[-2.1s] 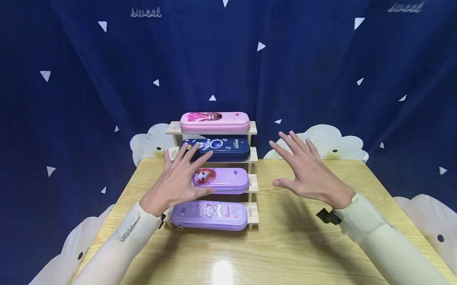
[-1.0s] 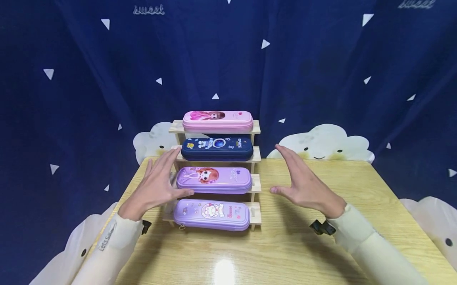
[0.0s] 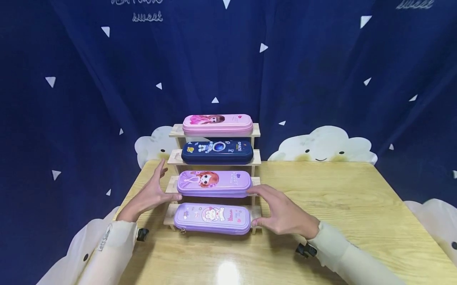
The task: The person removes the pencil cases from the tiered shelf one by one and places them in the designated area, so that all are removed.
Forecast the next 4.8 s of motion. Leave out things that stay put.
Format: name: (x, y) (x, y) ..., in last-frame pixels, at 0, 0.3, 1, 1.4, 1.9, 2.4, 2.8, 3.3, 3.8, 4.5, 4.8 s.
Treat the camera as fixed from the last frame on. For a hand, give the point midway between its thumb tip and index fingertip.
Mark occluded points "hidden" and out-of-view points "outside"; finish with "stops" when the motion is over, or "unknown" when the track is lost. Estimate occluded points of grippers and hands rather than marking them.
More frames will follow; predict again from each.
lavender bunny pencil case: (212, 218) (212, 218) (212, 218) (211, 217) (210, 217) (211, 220) (212, 228) (229, 197) (255, 165) (297, 142) (295, 152)
left hand: (174, 176) (178, 180) (183, 185) stops
right hand: (251, 206) (246, 212) (235, 217) (231, 218) (229, 218) (229, 222) (232, 229) (252, 204) (275, 175) (308, 153) (305, 164)

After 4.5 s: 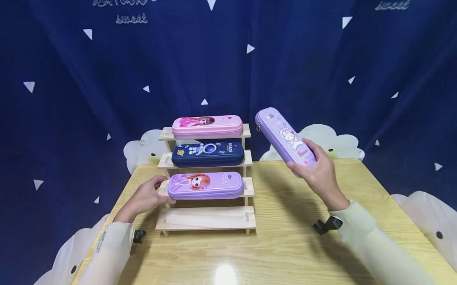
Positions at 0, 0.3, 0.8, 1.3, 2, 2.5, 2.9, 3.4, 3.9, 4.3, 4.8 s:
lavender bunny pencil case: (286, 140) (284, 151) (271, 173) (271, 184) (271, 187) (261, 196) stops
right hand: (297, 151) (296, 162) (286, 180) (282, 190) (279, 199) (287, 178) (299, 138) (266, 127) (226, 159) (222, 178) (222, 184)

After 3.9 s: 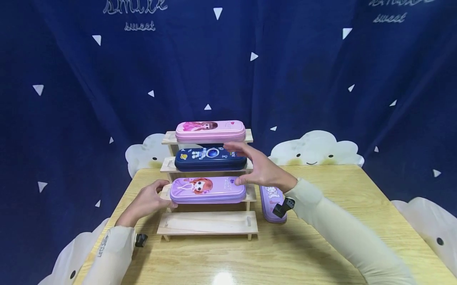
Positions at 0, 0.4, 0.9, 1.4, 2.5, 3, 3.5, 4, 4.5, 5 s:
purple pencil case with red-haired girl: (208, 189) (208, 189) (208, 189) (207, 191) (206, 196) (211, 180) (247, 138) (286, 120) (305, 128) (307, 151)
right hand: (230, 162) (225, 182) (225, 188) (225, 190) (226, 192) (234, 178) (271, 142) (303, 127) (318, 135) (319, 157)

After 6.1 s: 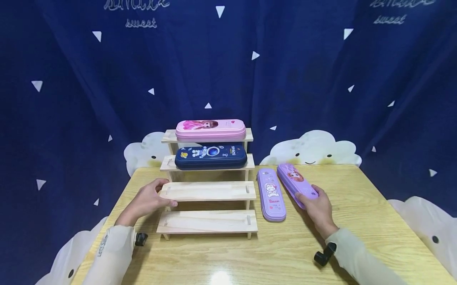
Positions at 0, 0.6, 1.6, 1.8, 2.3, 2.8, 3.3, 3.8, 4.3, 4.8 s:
purple pencil case with red-haired girl: (298, 185) (295, 191) (296, 198) stops
right hand: (308, 189) (305, 197) (314, 168) (314, 157) (307, 135) (281, 127) (252, 131) (235, 144) (232, 152) (231, 154)

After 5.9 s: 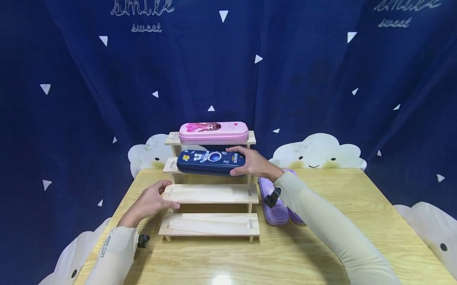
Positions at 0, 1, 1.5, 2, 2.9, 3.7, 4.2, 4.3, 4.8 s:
navy astronaut pencil case: (212, 162) (229, 164) (242, 165) (264, 167) (308, 156) (324, 169) (321, 180) (320, 182) (317, 187)
right hand: (230, 161) (247, 164) (260, 166) (283, 169) (324, 162) (337, 175) (334, 185) (332, 187) (328, 191)

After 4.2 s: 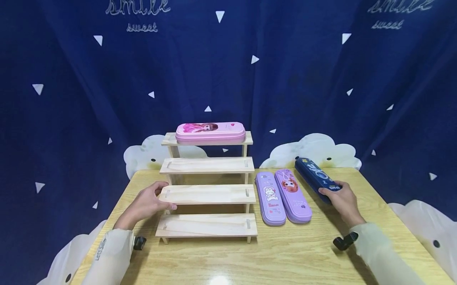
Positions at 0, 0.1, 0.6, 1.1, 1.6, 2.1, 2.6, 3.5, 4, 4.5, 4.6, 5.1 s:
navy astronaut pencil case: (318, 180) (317, 181) (314, 186) (311, 188) (312, 191) (312, 191) (312, 191) hidden hidden hidden hidden hidden
right hand: (330, 185) (328, 186) (325, 191) (321, 195) (324, 189) (334, 143) (295, 102) (234, 115) unknown

